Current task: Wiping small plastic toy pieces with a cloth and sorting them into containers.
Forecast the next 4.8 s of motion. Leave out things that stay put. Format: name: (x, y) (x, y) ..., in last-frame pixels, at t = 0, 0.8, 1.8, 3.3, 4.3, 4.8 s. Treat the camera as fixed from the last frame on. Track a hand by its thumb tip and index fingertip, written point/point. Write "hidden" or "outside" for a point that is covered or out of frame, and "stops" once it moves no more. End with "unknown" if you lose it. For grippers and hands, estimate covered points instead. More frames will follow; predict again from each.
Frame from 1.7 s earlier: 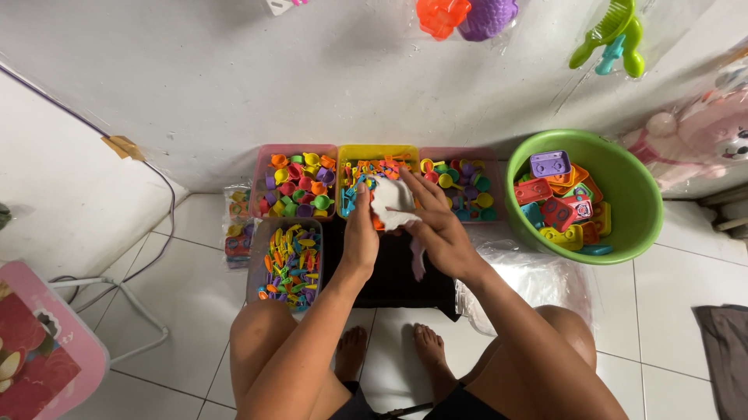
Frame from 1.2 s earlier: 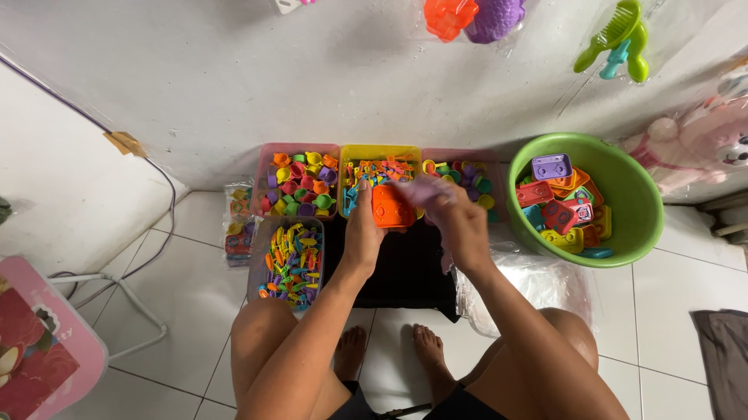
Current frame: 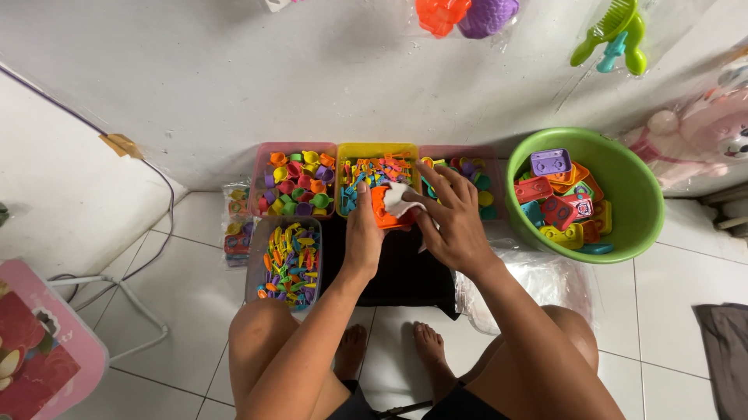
purple and white cloth: (401, 202) (433, 202) (404, 233) (434, 188) (391, 199) (389, 206)
orange toy stove: (387, 209) (390, 210) (379, 210) (392, 211) (385, 226) (389, 226)
left hand: (365, 186)/(397, 191) (358, 184)/(400, 191) (355, 189)/(367, 178) (361, 181)/(400, 188) (363, 184)/(393, 196) (362, 185)/(386, 180)
right hand: (419, 209)/(402, 196) (462, 187)/(452, 195) (409, 218)/(396, 231) (444, 197)/(424, 175) (405, 224)/(386, 228) (402, 228)/(384, 216)

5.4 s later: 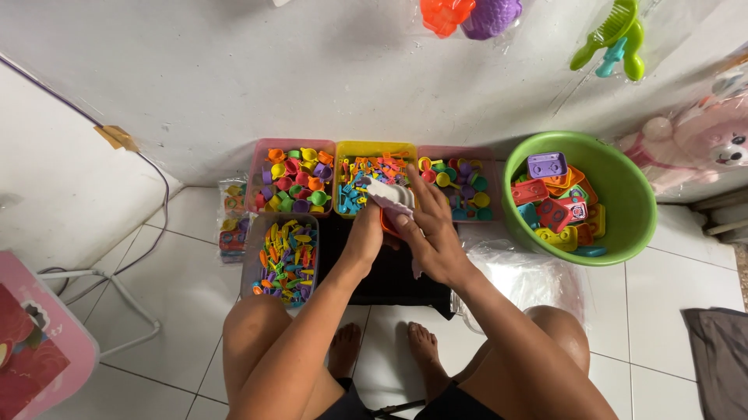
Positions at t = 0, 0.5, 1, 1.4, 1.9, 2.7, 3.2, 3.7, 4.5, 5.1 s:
purple and white cloth: (394, 199) (441, 191) (397, 220) (413, 214) (419, 201) (395, 210) (393, 206) (403, 206) (410, 211) (458, 192)
orange toy stove: (389, 224) (392, 210) (378, 207) (384, 209) (390, 205) (392, 218) (393, 227) (399, 225) (393, 220) (406, 272)
left hand: (381, 186)/(400, 206) (368, 179)/(399, 205) (355, 171)/(387, 190) (368, 173)/(393, 199) (418, 227)/(370, 158) (413, 237)/(381, 153) (417, 238)/(366, 147) (425, 238)/(368, 148) (428, 232)/(367, 153) (419, 291)/(415, 248)
right hand: (401, 217)/(386, 215) (471, 182)/(461, 197) (411, 205)/(400, 208) (420, 201)/(401, 203) (429, 207)/(424, 237) (408, 229)/(385, 221) (418, 218)/(395, 223) (421, 213)/(395, 216) (424, 212)/(402, 205) (483, 167)/(477, 185)

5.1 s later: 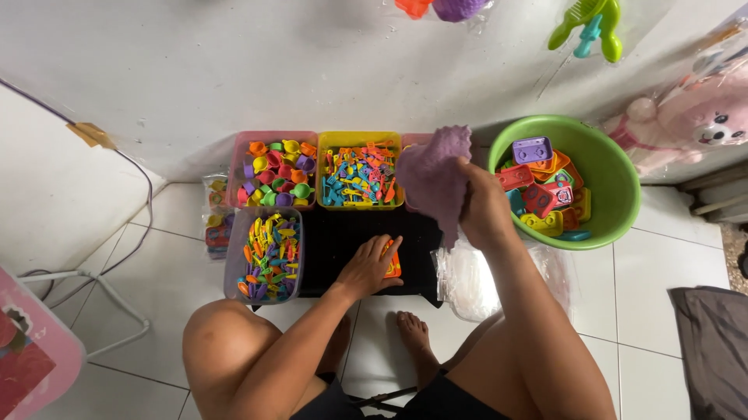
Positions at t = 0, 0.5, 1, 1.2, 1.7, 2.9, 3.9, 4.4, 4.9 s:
purple and white cloth: (436, 178) (403, 197) (325, 192) (313, 194) (317, 197) (330, 196) (363, 200) (368, 205) (352, 186)
teal toy pan: hidden hidden hidden hidden hidden (380, 163) (389, 180) (375, 183) (362, 185)
left hand: (404, 280)/(400, 237) (402, 226)/(401, 203) (348, 207)/(348, 191) (339, 205)/(340, 191) (337, 199)/(340, 193) (335, 165)/(347, 170) (375, 193)/(375, 193) (377, 192)/(382, 190) (367, 198)/(360, 177)
right hand: (460, 152)/(454, 171) (440, 161)/(417, 171) (452, 179)/(454, 179) (456, 190)/(456, 194) (448, 190)/(444, 190) (390, 178)/(388, 174) (389, 194)/(390, 167) (383, 202)/(380, 175) (374, 212)/(371, 199)

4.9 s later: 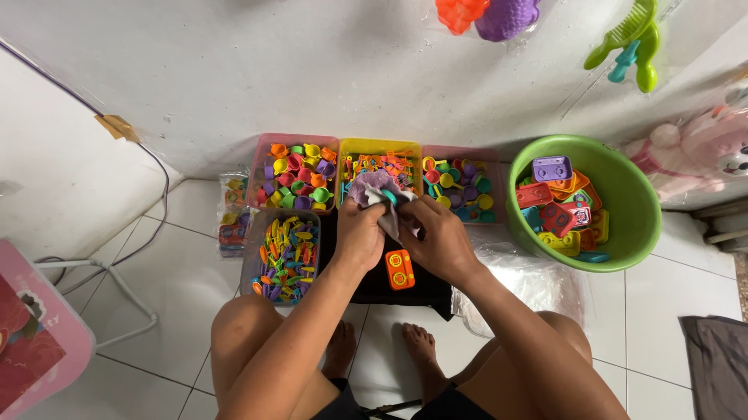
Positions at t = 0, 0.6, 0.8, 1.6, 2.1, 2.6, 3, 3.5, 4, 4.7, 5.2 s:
purple and white cloth: (378, 197) (409, 215) (405, 211) (397, 213) (399, 206) (398, 215) (396, 220) (395, 207) stops
teal toy pan: (389, 197) hidden hidden hidden hidden hidden hidden hidden hidden (404, 193) hidden
left hand: (392, 209)/(386, 189) (398, 226)/(406, 221) (394, 218)/(405, 195) (387, 212)/(395, 207) (392, 208)/(401, 209) (391, 219)/(400, 214) (397, 215)/(396, 220) (390, 212)/(399, 209) (396, 204)/(396, 203) (390, 204)/(403, 203) (401, 197)/(404, 209)
right hand: (400, 224)/(398, 212) (433, 216)/(424, 218) (429, 215)/(422, 212) (425, 214)/(417, 209) (426, 213)/(418, 209) (423, 217)/(414, 212) (426, 212)/(420, 207) (416, 218)/(411, 209) (417, 217)/(413, 209) (411, 218)/(411, 214) (405, 221)/(404, 218)

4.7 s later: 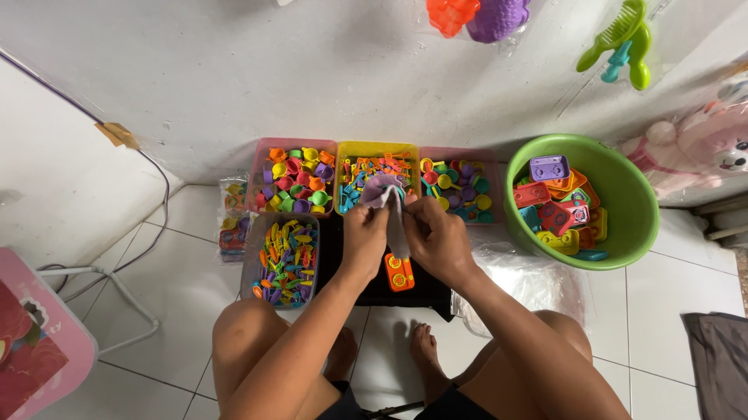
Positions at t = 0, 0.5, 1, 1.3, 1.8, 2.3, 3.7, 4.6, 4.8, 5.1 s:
purple and white cloth: (387, 203) (387, 203) (399, 218) (396, 197) (383, 200) (380, 195) (406, 228) (299, 189) (283, 188) (283, 176)
teal toy pan: (400, 192) hidden hidden hidden (391, 204) hidden (419, 193) (407, 257) (409, 249) (414, 246)
left hand: (387, 204)/(399, 203) (397, 196)/(400, 209) (398, 229)/(393, 230) (388, 210)/(395, 200) (382, 204)/(378, 205) (393, 194)/(393, 207) (404, 228)/(386, 243) (257, 173)/(318, 144) (243, 170)/(297, 143) (243, 157)/(289, 132)
right hand: (407, 218)/(408, 213) (402, 220)/(401, 218) (424, 218)/(418, 220) (420, 212)/(414, 211) (397, 217)/(400, 217) (398, 219)/(401, 219) (419, 203)/(424, 212) (419, 254)/(421, 260) (414, 242)/(422, 242) (398, 191)/(398, 187)

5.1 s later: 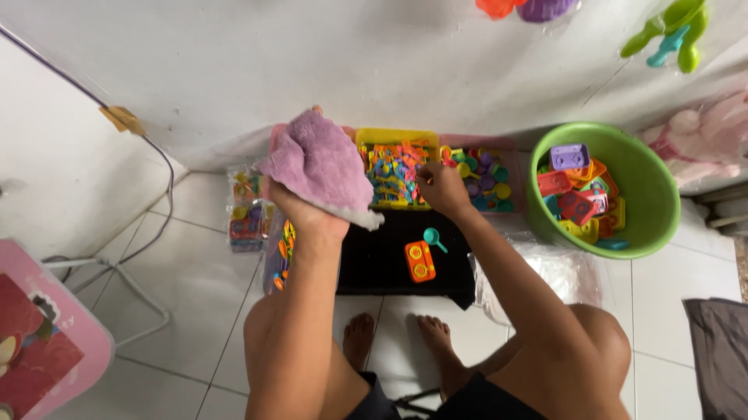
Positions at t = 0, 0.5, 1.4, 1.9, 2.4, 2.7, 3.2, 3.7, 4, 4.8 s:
purple and white cloth: (319, 166) (310, 151) (403, 174) (447, 209) (372, 176) (355, 164) (340, 155) (355, 162) (351, 159) (327, 150)
orange toy utensil set: hidden hidden (439, 187) (449, 202) (443, 160) hidden hidden hidden hidden hidden
left hand: (279, 146)/(325, 120) (254, 139)/(285, 117) (385, 149)/(400, 147) (435, 172)/(448, 179) (337, 155)/(356, 149) (313, 151)/(333, 141) (299, 145)/(316, 133) (325, 147)/(339, 137) (317, 140)/(332, 133) (291, 140)/(304, 128)
right hand: (420, 181)/(420, 178) (396, 155)/(396, 153) (451, 199)/(452, 198) (472, 209)/(475, 207) (465, 176)/(467, 179) (415, 182)/(415, 179) (396, 187)/(400, 179) (440, 152)/(444, 147) (430, 155)/(436, 139) (360, 180)/(360, 166)

